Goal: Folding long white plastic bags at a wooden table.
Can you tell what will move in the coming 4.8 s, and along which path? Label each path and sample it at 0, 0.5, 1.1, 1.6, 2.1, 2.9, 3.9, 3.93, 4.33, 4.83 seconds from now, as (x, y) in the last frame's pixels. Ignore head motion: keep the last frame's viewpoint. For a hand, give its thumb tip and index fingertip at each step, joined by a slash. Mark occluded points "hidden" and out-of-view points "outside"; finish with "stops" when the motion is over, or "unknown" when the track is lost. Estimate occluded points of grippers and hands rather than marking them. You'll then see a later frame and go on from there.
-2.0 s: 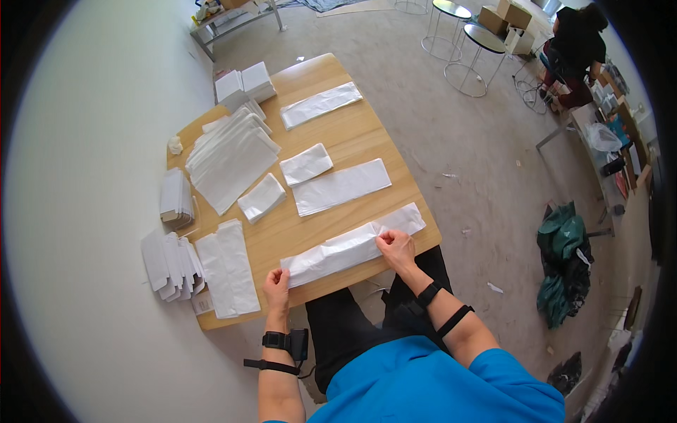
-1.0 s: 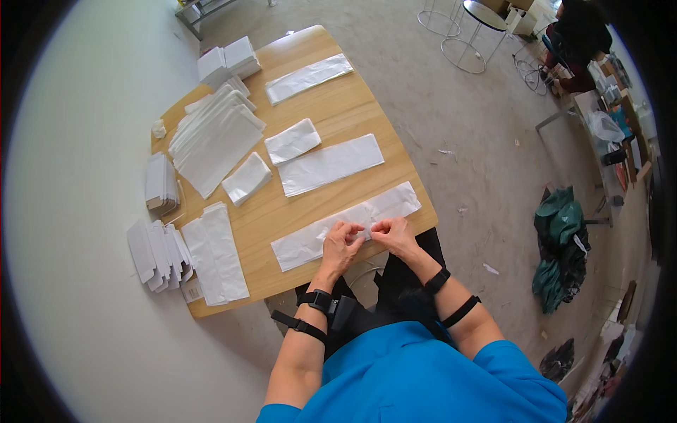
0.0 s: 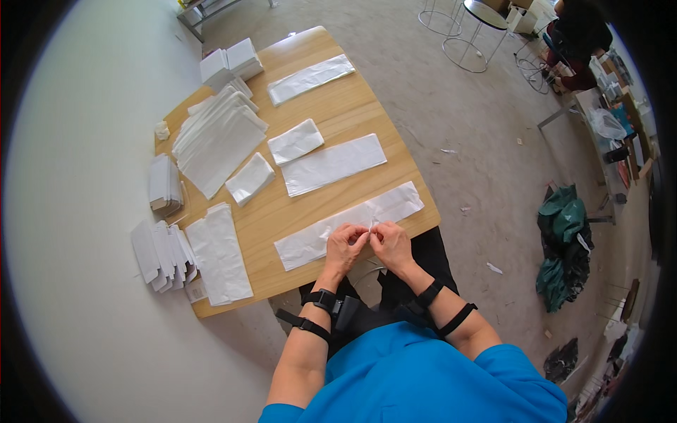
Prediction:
long white plastic bag: (320, 239) (320, 240) (320, 239) (319, 239) (319, 239) (265, 255) stops
long white plastic bag: (395, 203) (395, 203) (395, 203) (395, 203) (395, 203) (377, 212) (350, 221) (350, 221) (350, 227) (346, 228)
left hand: (367, 235)/(366, 231) (364, 233)/(363, 230) (359, 232)/(357, 231) (357, 233)/(354, 234) (355, 232)/(354, 234) (339, 231)/(338, 225) (334, 225)/(319, 218) (333, 226)/(317, 220) (329, 227)/(308, 217) (317, 227)/(302, 218)
right hand: (372, 234)/(374, 232) (369, 232)/(371, 233) (371, 228)/(375, 226) (368, 219)/(377, 217) (380, 217)/(378, 209) (417, 194)/(426, 192) (345, 239)/(347, 225) (343, 242)/(345, 228) (379, 210)/(384, 212) (379, 209)/(385, 213)

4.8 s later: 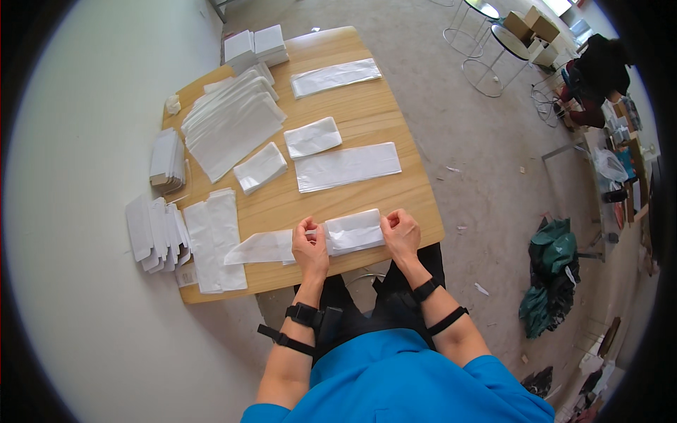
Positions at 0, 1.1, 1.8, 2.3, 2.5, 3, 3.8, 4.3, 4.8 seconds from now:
long white plastic bag: (263, 247) (266, 243) (272, 242) (350, 239) (363, 232) (382, 244) (371, 234) (380, 226) (388, 223)
left hand: (322, 226)/(307, 216) (248, 253)/(247, 260) (260, 232)/(260, 236) (339, 268)/(309, 242) (342, 267)/(320, 237) unknown
right hand: (386, 217)/(391, 221) (365, 229)/(367, 231) (322, 258)/(325, 248) (392, 217)/(390, 216) (403, 212)/(401, 209) (385, 236)/(381, 234) (395, 219)/(391, 215) (409, 211)/(411, 206) (387, 226)/(385, 217)

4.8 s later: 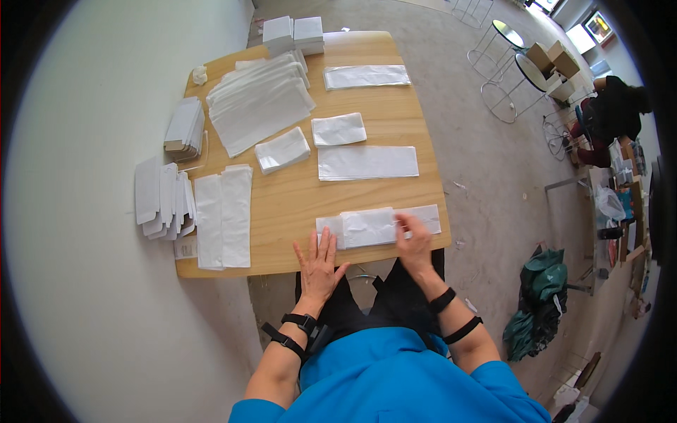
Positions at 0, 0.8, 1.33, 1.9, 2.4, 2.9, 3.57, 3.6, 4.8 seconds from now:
long white plastic bag: (336, 229) (338, 230) (340, 229) (345, 221) (364, 223) stops
left hand: (347, 266)/(333, 236) (337, 253)/(332, 245) (335, 246)/(331, 243) (351, 243)/(347, 239) (355, 239)/(355, 230) (351, 238)/(352, 229) (355, 242)/(347, 224) (357, 243)/(347, 221) (338, 222)/(343, 218)
right hand: (399, 225)/(399, 216) (361, 227)/(355, 219) (360, 227)/(356, 219) (361, 221)/(357, 229) (383, 218)/(387, 225) (386, 219)/(389, 223) (410, 228)/(420, 208) (406, 231)/(419, 206) (395, 217)/(392, 215)

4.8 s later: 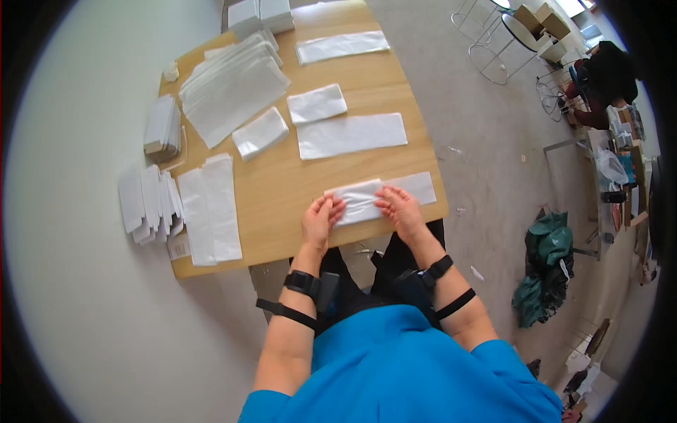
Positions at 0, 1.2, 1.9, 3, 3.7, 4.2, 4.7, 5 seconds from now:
long white plastic bag: (358, 202) (356, 205) (356, 205) (356, 205) (358, 201) (355, 199) (316, 212) (316, 212)
left hand: (326, 201)/(331, 196) (235, 292)/(307, 226) (197, 346)/(196, 281) (343, 209)/(346, 203) (332, 203)/(335, 198) (331, 206)/(326, 196) (272, 216)/(253, 206) (313, 225)/(305, 204)
right hand: (385, 190)/(382, 188) (487, 234)/(408, 205) (546, 251)/(502, 200) (402, 210)/(402, 209) (387, 203)/(392, 207) (360, 213)/(366, 212) (351, 210)/(353, 208) (329, 211)/(342, 204)

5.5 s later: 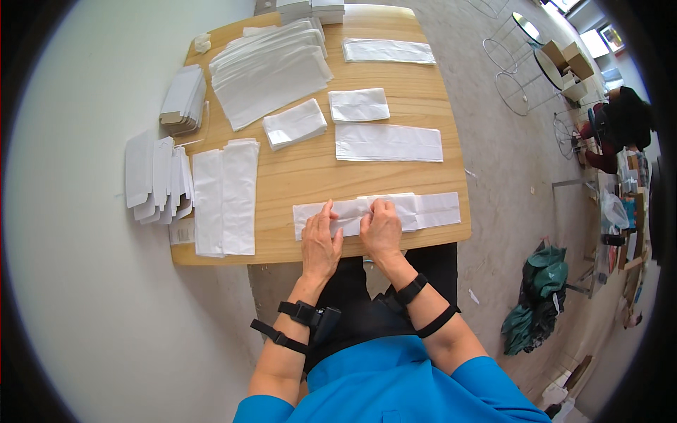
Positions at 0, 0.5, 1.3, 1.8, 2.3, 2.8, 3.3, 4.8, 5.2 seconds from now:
long white plastic bag: (347, 218) (347, 218) (347, 218) (347, 218) (347, 218) (347, 218) (349, 217) (384, 214) (385, 214)
long white plastic bag: hidden (413, 212) (416, 211) (416, 212) (412, 211) (390, 212) (392, 208) hidden hidden
left hand: (339, 231)/(330, 203) (373, 239)/(373, 209) (397, 259)/(393, 217) unknown
right hand: (367, 215)/(373, 211) (429, 206)/(431, 210) (453, 208)/(453, 212) (453, 208)/(453, 212) (449, 207)/(448, 208) (409, 205)/(410, 214) (372, 221)/(371, 213) (408, 202)/(409, 207) (411, 202)/(412, 206)

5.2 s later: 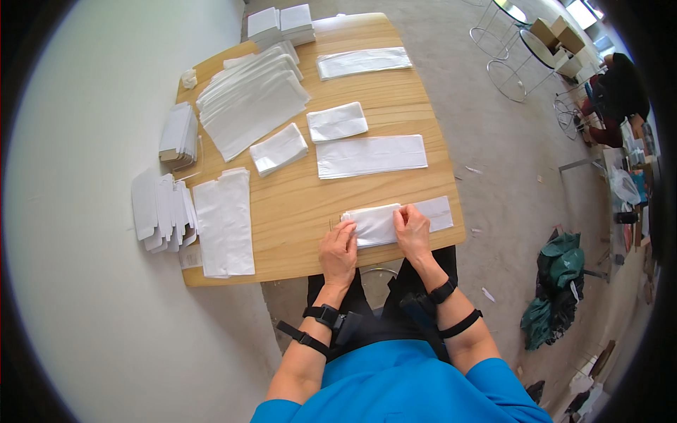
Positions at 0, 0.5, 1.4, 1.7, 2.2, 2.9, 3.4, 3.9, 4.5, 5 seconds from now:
long white plastic bag: (371, 154) (371, 154) (371, 154) (372, 157) (375, 144) (341, 292) (344, 234) stops
left hand: (355, 235)/(354, 227) (347, 233)/(343, 224) (340, 222)/(341, 219) (318, 185)/(319, 187) (340, 152)/(339, 156) (290, 289)/(294, 278) (289, 237)/(293, 238) (296, 229)/(294, 234) (377, 233)/(377, 225) (387, 235)/(386, 228)
right hand: (399, 210)/(401, 214) (412, 226)/(416, 219) (350, 162)/(360, 157) (355, 164)/(361, 160) (374, 167)/(357, 181) (394, 283)/(391, 283) (401, 221)/(402, 219) (397, 215)/(405, 214) (398, 216)/(404, 215) (402, 235)/(408, 231)

